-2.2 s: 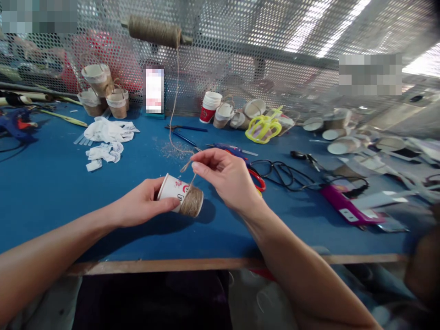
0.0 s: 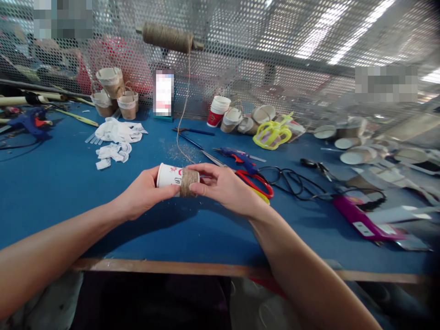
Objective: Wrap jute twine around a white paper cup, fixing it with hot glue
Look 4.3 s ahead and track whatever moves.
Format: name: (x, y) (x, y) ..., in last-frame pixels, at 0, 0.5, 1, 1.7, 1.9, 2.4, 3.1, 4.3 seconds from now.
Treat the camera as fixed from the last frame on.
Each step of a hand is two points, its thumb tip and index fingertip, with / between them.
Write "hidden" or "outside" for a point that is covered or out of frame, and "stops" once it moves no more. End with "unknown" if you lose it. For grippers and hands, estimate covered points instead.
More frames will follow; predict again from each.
white paper cup partly wrapped in twine: (178, 181) (178, 180) (177, 181) (178, 179) (176, 177) (176, 180) (183, 196) (183, 194)
left hand: (182, 187)/(182, 176) (180, 185)/(181, 177) (180, 186)/(180, 178) (181, 190)/(181, 178) (179, 194)/(182, 179) (180, 197)/(181, 185) (184, 214)/(176, 211) (186, 197)/(184, 194)
right hand: (188, 186)/(184, 170) (187, 187)/(183, 170) (185, 187)/(183, 171) (187, 184)/(184, 169) (186, 189)/(184, 165) (187, 183)/(182, 170) (190, 172)/(192, 176) (187, 174)/(191, 180)

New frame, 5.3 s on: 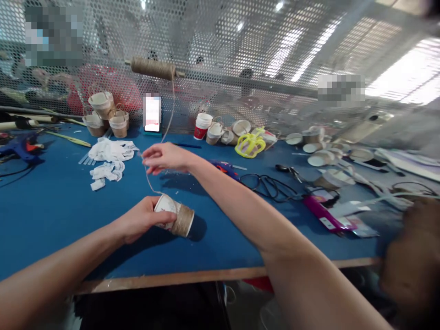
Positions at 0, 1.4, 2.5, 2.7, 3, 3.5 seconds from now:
white paper cup partly wrapped in twine: (175, 216) (169, 203) (168, 199) stops
blue hot glue gun: (227, 170) (220, 177) (212, 198) (212, 199) (212, 200) (211, 203)
left hand: (181, 216)/(180, 212) (174, 197)/(176, 200) stops
right hand: (149, 161)/(147, 156) (208, 191)/(209, 192) (206, 206)/(206, 209) unknown

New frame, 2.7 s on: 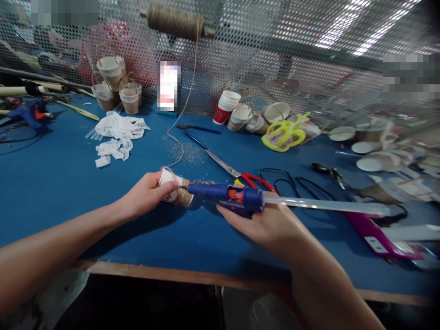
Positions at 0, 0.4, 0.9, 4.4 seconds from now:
blue hot glue gun: (231, 195) (232, 197) (230, 200) (236, 203)

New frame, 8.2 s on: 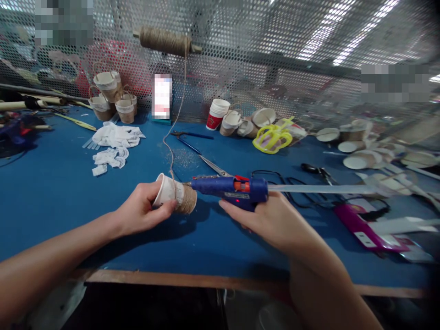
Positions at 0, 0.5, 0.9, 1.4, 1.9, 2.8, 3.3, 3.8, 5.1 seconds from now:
white paper cup partly wrapped in twine: (175, 194) (175, 195) (176, 199) (180, 209) (181, 208) (179, 209) (180, 209) (181, 209) (180, 205)
blue hot glue gun: (235, 189) (239, 157) (237, 156) (239, 168) stops
jute twine strand: (166, 137) (166, 137) (166, 137) (169, 135) (166, 142) (178, 143) (174, 144) (171, 146) (170, 146)
left hand: (173, 201)/(171, 208) (173, 200)/(165, 209) (176, 204)/(167, 212) (178, 216)/(170, 224) (178, 215)/(170, 224) (182, 207)/(184, 207) (181, 212)/(182, 213) (179, 216)/(175, 220) (178, 222)/(179, 214)
right hand: (222, 200)/(236, 213) (228, 166)/(231, 165) (233, 157)/(235, 160) (178, 175)/(170, 189) (179, 186)/(178, 190) (193, 176)/(194, 178) (187, 180)/(191, 184) (184, 185)/(186, 189) (182, 182)/(183, 186)

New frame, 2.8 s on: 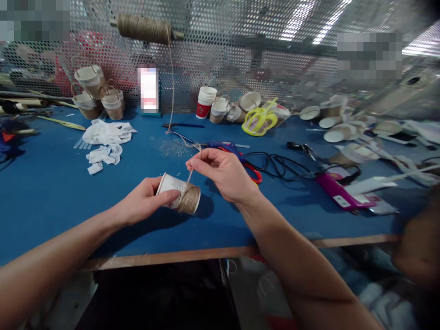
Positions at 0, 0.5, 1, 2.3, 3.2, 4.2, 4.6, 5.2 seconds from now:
white paper cup partly wrapped in twine: (179, 194) (180, 194) (180, 194) (179, 191) (170, 177) (172, 183) (174, 185) (170, 180)
blue hot glue gun: (229, 149) (229, 149) (229, 149) (229, 149) (229, 149) (229, 149) (228, 149) (216, 149)
jute twine strand: (170, 132) (167, 133) (165, 136) (164, 135) (160, 131) stops
left hand: (181, 192)/(183, 193) (180, 196)/(182, 198) (180, 199)/(176, 204) (179, 205)/(179, 199) (174, 184)/(175, 174) (175, 187)/(177, 184) (175, 191)/(177, 191) (174, 182)/(177, 178)
right hand: (188, 162)/(189, 164) (184, 167)/(187, 171) (181, 172)/(183, 176) (178, 169)/(180, 174) (179, 190)/(177, 168) (238, 133)/(235, 139) (224, 152)/(231, 155) (210, 167)/(211, 171)

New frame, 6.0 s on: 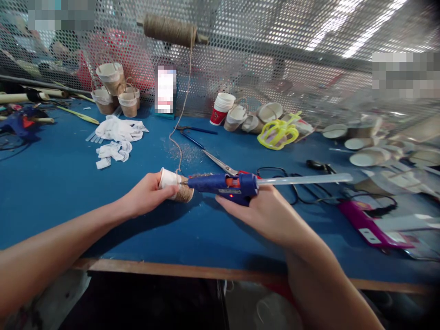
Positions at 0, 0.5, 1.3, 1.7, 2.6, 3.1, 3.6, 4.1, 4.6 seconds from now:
blue hot glue gun: (227, 186) (227, 189) (227, 191) (228, 193) (231, 186) (233, 186) (236, 186) (237, 185) (234, 191)
left hand: (181, 188)/(191, 183) (180, 188)/(191, 184) (178, 188)/(190, 184) (179, 189)/(191, 185) (181, 191)/(189, 184) (181, 194)/(186, 190) (180, 196)/(184, 194) (180, 197)/(179, 198) (181, 193)/(192, 185)
right hand: (218, 194)/(222, 201) (219, 199)/(227, 207) (221, 199)/(226, 205) (222, 200)/(227, 208) (224, 194)/(230, 205) (224, 195)/(224, 202) (226, 194)/(230, 202) (226, 192)/(227, 198) (226, 199)/(229, 207)

